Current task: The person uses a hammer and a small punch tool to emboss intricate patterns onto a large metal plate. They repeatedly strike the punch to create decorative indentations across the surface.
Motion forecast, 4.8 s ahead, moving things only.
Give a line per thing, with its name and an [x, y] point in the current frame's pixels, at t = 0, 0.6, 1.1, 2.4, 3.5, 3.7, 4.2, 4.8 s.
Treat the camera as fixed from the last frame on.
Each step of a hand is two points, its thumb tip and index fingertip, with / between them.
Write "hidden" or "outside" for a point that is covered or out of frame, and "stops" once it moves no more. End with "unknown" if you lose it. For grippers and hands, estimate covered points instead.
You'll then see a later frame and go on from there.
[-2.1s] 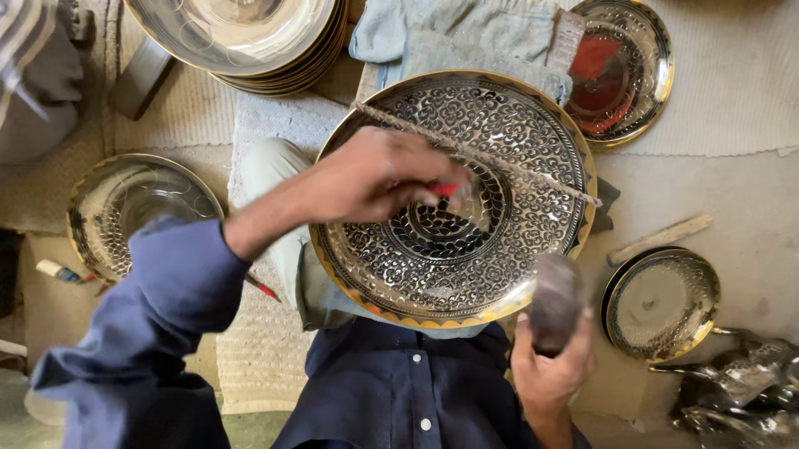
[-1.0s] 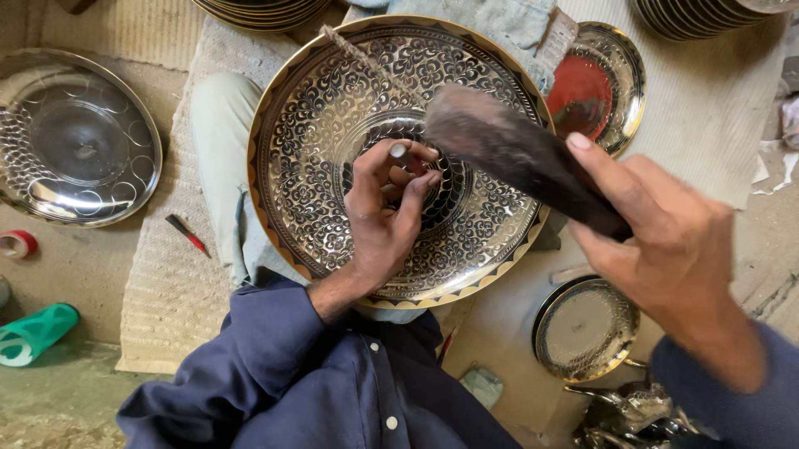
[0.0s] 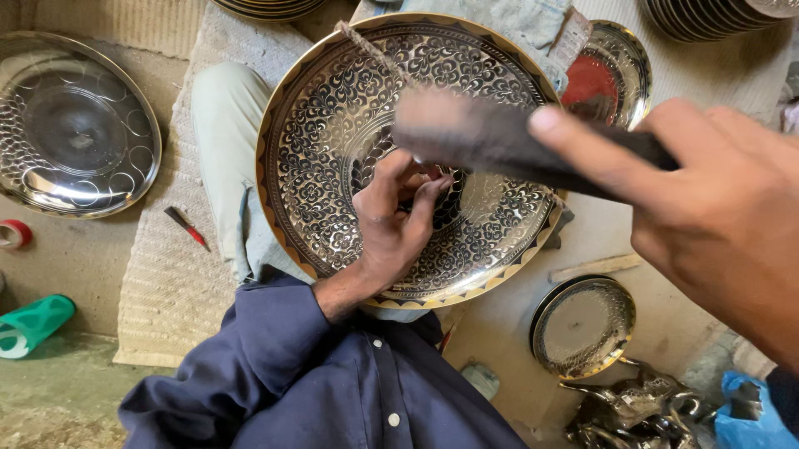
small red-wrapped metal punch: [422, 172] [435, 163] [438, 176] [449, 177] [454, 185] [457, 186] [463, 183] [464, 189]
dark wooden mallet stick: [568, 152] [556, 131] [565, 160] [565, 137] [602, 189] [603, 190] [577, 178] [588, 201]
left hand: [438, 175]/[420, 144] [440, 179]/[432, 149] [444, 181]/[436, 150] [452, 187]/[451, 155] [457, 192]/[465, 166] [457, 197]/[469, 166] [458, 199]/[473, 168] [455, 203]/[475, 171]
right hand: [646, 183]/[555, 115] [634, 183]/[560, 89] [635, 196]/[560, 106] [629, 194]/[569, 103] [624, 207]/[574, 125] [623, 208]/[583, 124] [612, 220]/[599, 128] [608, 227]/[611, 140]

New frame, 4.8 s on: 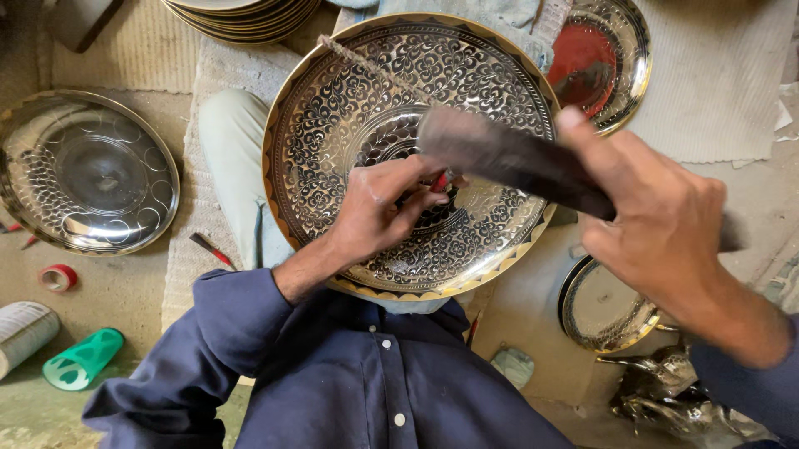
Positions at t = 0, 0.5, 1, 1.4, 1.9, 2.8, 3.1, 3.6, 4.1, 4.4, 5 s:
small red-wrapped metal punch: [442, 182] [445, 184] [445, 189] [448, 193] [457, 193] [457, 204] [461, 208] [461, 215] [460, 220] [461, 224] [462, 232]
dark wooden mallet stick: [562, 177] [558, 171] [557, 192] [558, 204] [591, 181] [551, 229] [581, 228] [557, 248] [541, 261] [578, 268] [564, 298]
left hand: [436, 196]/[448, 162] [436, 199]/[451, 164] [438, 204]/[453, 171] [444, 208]/[460, 176] [441, 208]/[464, 180] [446, 218]/[471, 194] [442, 215]/[476, 196] [439, 219]/[492, 205] [440, 230]/[485, 214] [440, 229]/[487, 218] [436, 237]/[490, 232]
right hand: [591, 200]/[568, 111] [594, 207]/[577, 125] [592, 215]/[582, 135] [587, 227]/[586, 149] [586, 233]/[604, 156] [574, 256]/[593, 188] [558, 265]/[590, 203] [554, 267]/[593, 221] [549, 285]/[597, 242] [531, 293]/[588, 250] [516, 310]/[562, 278]

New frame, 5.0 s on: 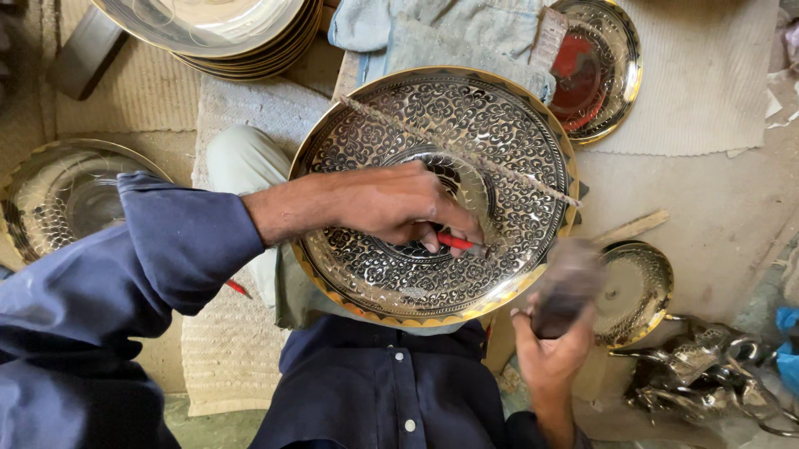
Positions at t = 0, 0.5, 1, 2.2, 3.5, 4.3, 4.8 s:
small red-wrapped metal punch: [457, 242] [456, 245] [455, 245] [451, 233] [456, 230] [455, 234] [315, 113]
dark wooden mallet stick: [564, 294] [541, 295] [536, 297] [519, 278] [525, 282] [589, 301] [528, 301]
left hand: [433, 249]/[483, 239] [434, 257]/[486, 246] [431, 254]/[484, 245] [425, 232]/[480, 233] [427, 231]/[482, 232] [418, 221]/[484, 237] [315, 124]/[346, 103]
right hand: [520, 310]/[560, 275] [515, 318]/[570, 280] [516, 321]/[569, 283] [518, 313]/[559, 272] [525, 315]/[564, 275] [524, 309]/[580, 279] [508, 296]/[518, 284]

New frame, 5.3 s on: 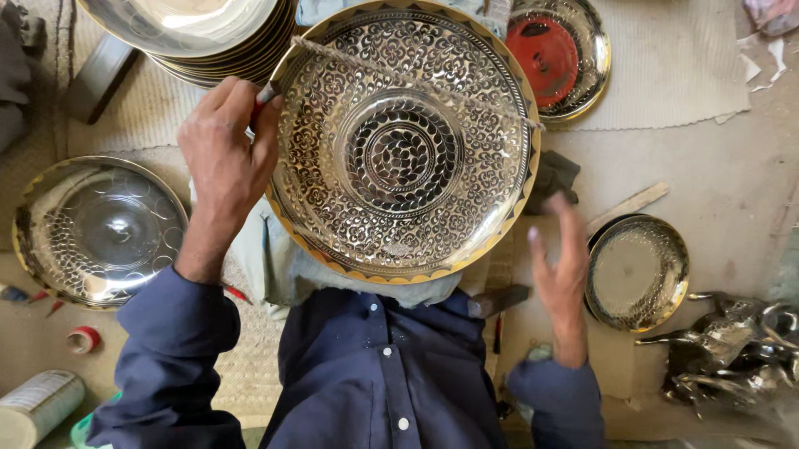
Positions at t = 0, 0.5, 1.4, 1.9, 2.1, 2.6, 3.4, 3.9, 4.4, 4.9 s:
small red-wrapped metal punch: [261, 104] [296, 237] [250, 159] [275, 219] [280, 236] [251, 155] [252, 187] [342, 188] [422, 159] [406, 154]
dark wooden mallet stick: [498, 301] [498, 301] [498, 301] [498, 301] [498, 301] [498, 301] [498, 301] [498, 301] [534, 278] [563, 184]
large engraved brass plate: [401, 145] [411, 155] [407, 158] [408, 157] [406, 157] [401, 153] [401, 157] [379, 156] stops
left hand: [272, 99]/[248, 122] [301, 226]/[291, 244] [269, 153]/[248, 176] [285, 205]/[276, 233] [296, 225]/[281, 248] [267, 150]/[245, 176] [268, 174]/[247, 201] [345, 195]/[344, 175] [436, 175]/[418, 136] [428, 170]/[399, 134]
right hand: [531, 239]/[553, 207] [565, 177]/[567, 117] [561, 178]/[564, 121] [567, 168]/[565, 113] [565, 165]/[565, 113] [565, 163]/[568, 109] [574, 183]/[591, 132] [532, 301]/[522, 265] [525, 300]/[536, 286] [572, 278]/[594, 212]

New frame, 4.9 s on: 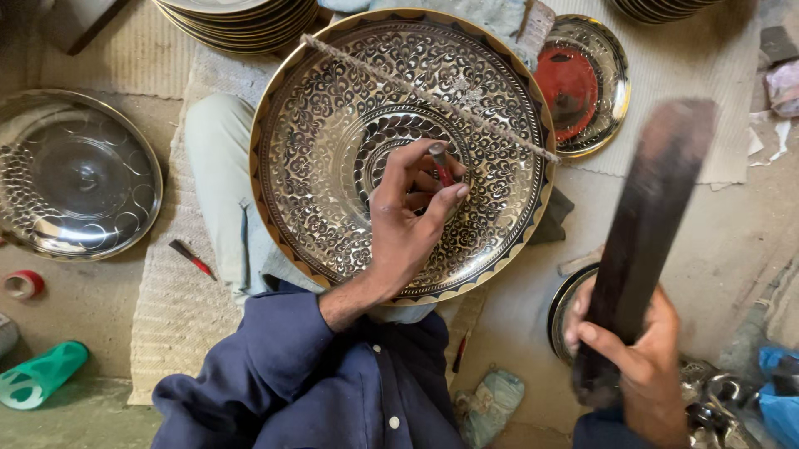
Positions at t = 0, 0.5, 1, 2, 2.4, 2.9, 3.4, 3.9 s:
small red-wrapped metal punch: [442, 166] [441, 172] [445, 173] [449, 175] [449, 174] [450, 186] [454, 178] [450, 189]
dark wooden mallet stick: [639, 256] [687, 166] [714, 135] [551, 135] [554, 131] [552, 161] [563, 124] [574, 166]
left hand: [460, 187]/[440, 145] [457, 186]/[435, 148] [456, 187]/[444, 150] [456, 186]/[446, 154] [452, 189]/[445, 153] [454, 190]/[448, 156] [453, 191]/[448, 153] [453, 194]/[452, 164]
right hand: [577, 317]/[609, 258] [607, 274]/[662, 204] [622, 255]/[638, 206] [635, 208]/[579, 115] [638, 206]/[568, 118] [629, 206]/[575, 120] [625, 204]/[568, 120] [620, 201]/[570, 117]

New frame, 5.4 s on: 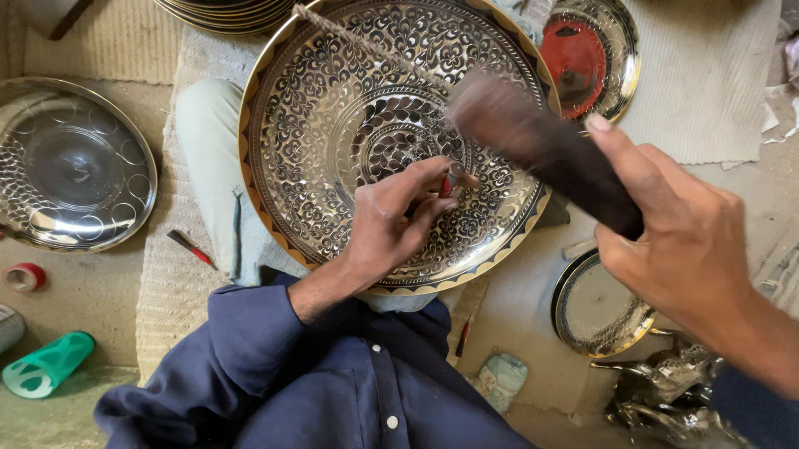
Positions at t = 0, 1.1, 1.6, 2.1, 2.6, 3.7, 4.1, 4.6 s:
small red-wrapped metal punch: [448, 183] [446, 191] [445, 192] [447, 191] [446, 195] [451, 198] [450, 201] [445, 202]
dark wooden mallet stick: [564, 162] [558, 179] [563, 197] [563, 183] [562, 209] [579, 185] [570, 195] [562, 225]
left hand: [448, 199]/[448, 159] [443, 208]/[449, 175] [441, 209]/[449, 173] [437, 209]/[448, 173] [442, 211]/[456, 172] [438, 214]/[459, 181] stops
right hand: [614, 215]/[588, 122] [598, 220]/[575, 132] [596, 223]/[583, 139] [589, 229]/[573, 147] [579, 234]/[585, 147] [576, 246]/[573, 170] [579, 248]/[571, 176] [575, 253]/[579, 178]

